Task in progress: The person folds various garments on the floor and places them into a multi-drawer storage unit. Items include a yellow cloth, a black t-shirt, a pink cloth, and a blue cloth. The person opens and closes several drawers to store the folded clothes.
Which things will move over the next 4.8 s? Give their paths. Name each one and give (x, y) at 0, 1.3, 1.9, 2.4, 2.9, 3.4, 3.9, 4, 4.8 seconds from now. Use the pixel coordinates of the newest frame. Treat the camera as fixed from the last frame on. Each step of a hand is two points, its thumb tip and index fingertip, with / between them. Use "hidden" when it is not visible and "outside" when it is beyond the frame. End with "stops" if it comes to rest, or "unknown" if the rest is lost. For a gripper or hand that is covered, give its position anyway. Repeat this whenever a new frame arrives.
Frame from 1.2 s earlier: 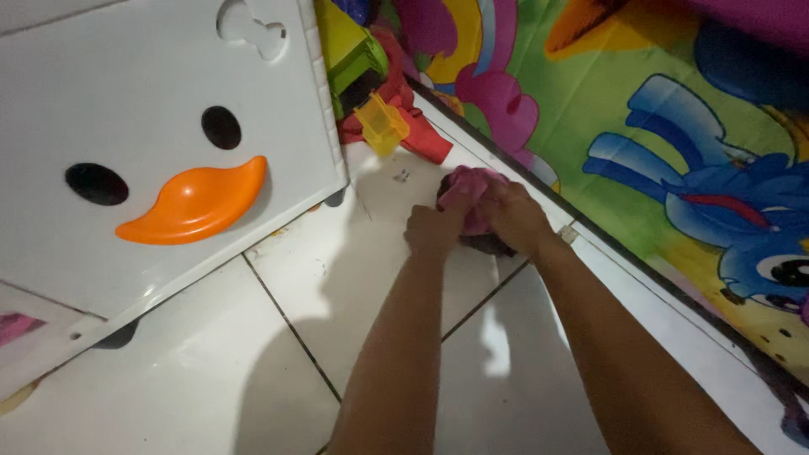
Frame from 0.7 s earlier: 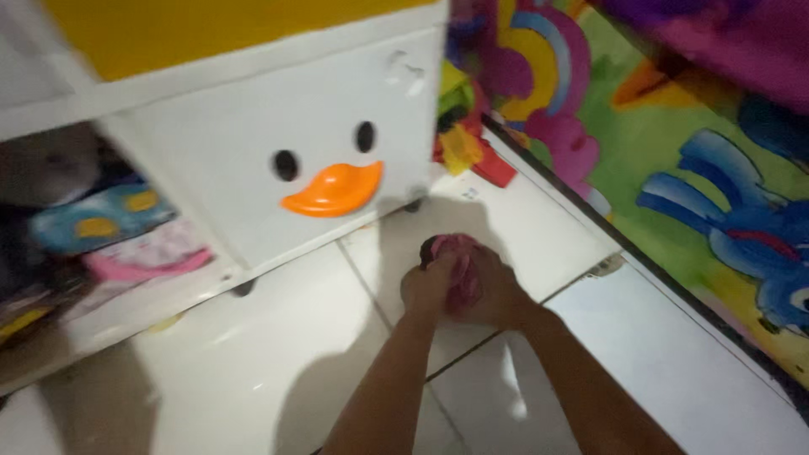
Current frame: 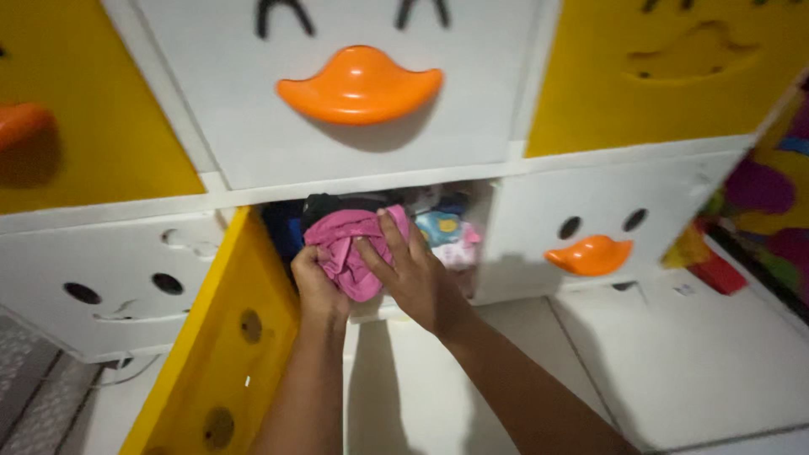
pink and black folded clothes: (355, 245) (314, 211) (314, 211) (314, 211) (314, 211) (314, 211) (314, 211) (314, 211) hidden
grey striped folded clothes: hidden outside outside outside outside outside (375, 398) (371, 365) hidden
left hand: (326, 248)/(336, 233) (316, 295)/(327, 276) outside outside outside outside (385, 437)/(300, 403) (373, 402)/(298, 359) (327, 203)/(322, 206)
right hand: (389, 272)/(364, 239) (342, 281)/(348, 247) outside outside outside/(382, 450) outside (409, 412)/(425, 335) (400, 369)/(430, 320) (329, 206)/(331, 183)

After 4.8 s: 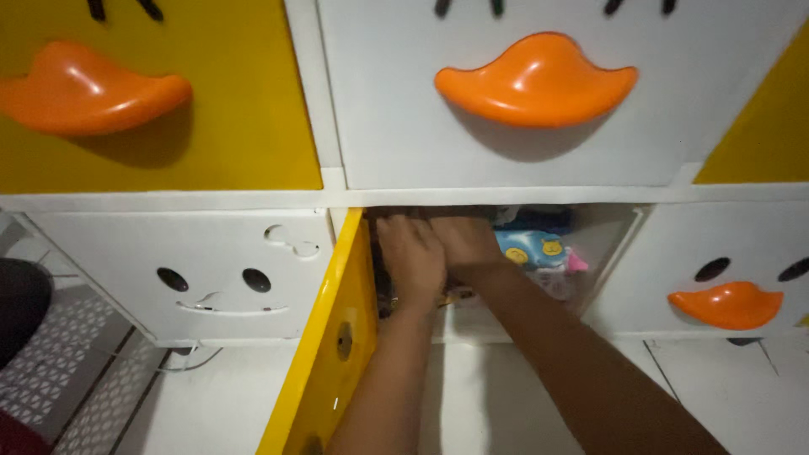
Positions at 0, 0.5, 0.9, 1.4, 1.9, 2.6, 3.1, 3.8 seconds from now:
yellow cabinet door with blue bow: (332, 354) (332, 354) (332, 354) (458, 340) (453, 274) (493, 306) stops
left hand: (418, 224)/(410, 226) (424, 221)/(405, 211) (456, 286)/(359, 199) (559, 312)/(508, 280) (519, 361)/(539, 289) (499, 377)/(433, 285) outside/(115, 369) outside/(73, 424)
right hand: (421, 229)/(425, 203) (433, 224)/(440, 200) (437, 293)/(436, 266) (647, 357)/(591, 357) (549, 292)/(550, 287) (646, 297)/(655, 270) outside/(768, 353) outside

